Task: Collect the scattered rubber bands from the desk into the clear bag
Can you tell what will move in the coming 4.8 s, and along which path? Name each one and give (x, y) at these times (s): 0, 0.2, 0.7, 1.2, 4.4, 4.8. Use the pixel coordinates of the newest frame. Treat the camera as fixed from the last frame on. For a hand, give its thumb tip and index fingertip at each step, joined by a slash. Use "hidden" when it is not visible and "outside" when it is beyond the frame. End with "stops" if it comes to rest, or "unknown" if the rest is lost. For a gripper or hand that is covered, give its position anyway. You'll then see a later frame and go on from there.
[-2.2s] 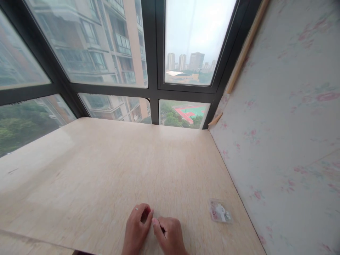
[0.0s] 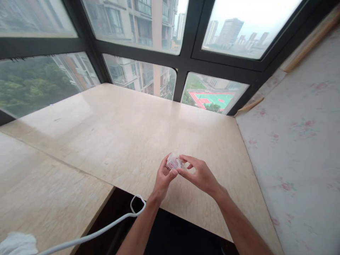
clear plastic box: (173, 163) (169, 163) (159, 162) (163, 161) (160, 141) (223, 177)
clear plastic lid: (174, 161) (170, 161) (163, 159) (171, 162) (239, 196) (258, 190)
bunch of colored rubber bands: (173, 164) (170, 164) (160, 162) (165, 162) (127, 136) (127, 136)
left hand: (176, 169)/(173, 154) (172, 169)/(168, 153) (159, 165)/(162, 155) (165, 166)/(168, 155) (164, 143)/(157, 133) (222, 184)/(218, 165)
right hand: (178, 170)/(178, 157) (173, 169)/(172, 159) (164, 168)/(163, 163) (169, 169)/(171, 167) (250, 197)/(238, 189) (268, 189)/(255, 185)

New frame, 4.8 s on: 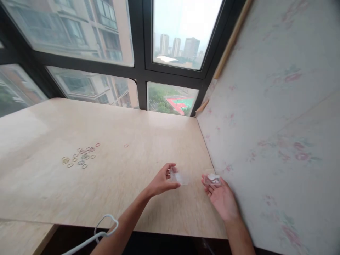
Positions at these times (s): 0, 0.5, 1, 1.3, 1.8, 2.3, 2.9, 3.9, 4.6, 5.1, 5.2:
clear plastic box: (179, 177) (193, 180) (200, 180) stops
clear plastic lid: (213, 179) (207, 158) stops
bunch of colored rubber bands: (80, 157) (80, 157) (80, 157) (80, 157) (80, 157) (80, 157) (80, 157) (80, 157) (113, 159) (114, 156) (116, 156)
left hand: (178, 184)/(176, 166) (197, 194)/(195, 173) (202, 192)/(199, 170) (196, 190)/(194, 167) (142, 187)/(141, 172) (123, 209)/(122, 191) (124, 206)/(121, 191) (90, 176)/(89, 167) (120, 162)/(119, 152) (117, 156)/(118, 151) (133, 160)/(134, 155)
right hand: (217, 177)/(209, 176) (212, 157)/(203, 154) (216, 160)/(206, 158) (213, 177)/(205, 171) (190, 194)/(186, 188) (180, 201)/(179, 196) (138, 156)/(140, 155) (117, 170)/(119, 171) (130, 176)/(129, 177) (153, 169)/(154, 165) (153, 169)/(154, 167)

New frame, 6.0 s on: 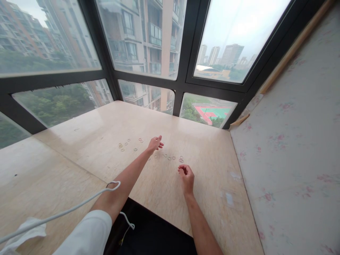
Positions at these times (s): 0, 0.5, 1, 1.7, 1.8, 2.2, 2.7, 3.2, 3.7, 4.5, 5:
left hand: (161, 136)/(162, 142) (165, 164)/(166, 160) (174, 163)/(176, 158) (175, 146)/(176, 148) (173, 143)/(174, 145) (172, 154)/(173, 152) (151, 161)/(151, 156) (136, 151)/(136, 151) (138, 147)/(139, 148) (120, 146)/(117, 146) (125, 144)/(124, 146)
right hand: (181, 169)/(179, 168) (181, 170)/(179, 169) (181, 169)/(179, 169) (180, 171)/(178, 170) (181, 170)/(180, 169) (191, 170)/(190, 169) (188, 171)/(188, 170) (183, 171)/(182, 170) (182, 171)/(181, 170) (181, 171)/(180, 171) (179, 171)/(179, 171)

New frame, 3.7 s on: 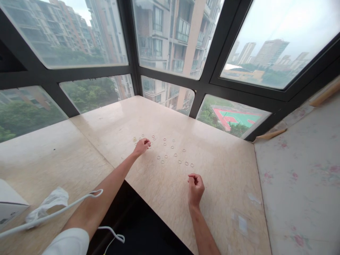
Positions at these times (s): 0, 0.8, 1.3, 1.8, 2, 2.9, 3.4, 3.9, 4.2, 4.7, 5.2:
left hand: (150, 143)/(151, 145) (135, 139)/(131, 139) (139, 139)/(138, 140) (152, 134)/(150, 135) (149, 139)/(148, 139) (163, 164)/(163, 155) (147, 148)/(149, 146) (140, 150)/(141, 151) (141, 143)/(143, 140) (138, 141)/(141, 138) (164, 161)/(168, 160)

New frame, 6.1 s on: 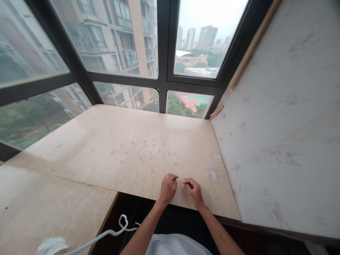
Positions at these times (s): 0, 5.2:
left hand: (175, 180)/(179, 179) (173, 187)/(177, 191)

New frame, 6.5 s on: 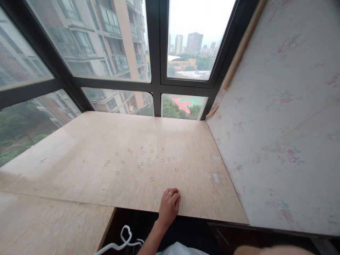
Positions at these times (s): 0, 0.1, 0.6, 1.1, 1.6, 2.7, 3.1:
red rubber band: (176, 169) (176, 169) (176, 169) (180, 174) (209, 179) (218, 171) (213, 170)
left hand: (178, 196)/(181, 199) (177, 196)/(181, 200) (178, 196)/(181, 199) (177, 196)/(181, 200) (178, 195)/(181, 197) (213, 187)/(207, 165) (195, 181)/(194, 170)

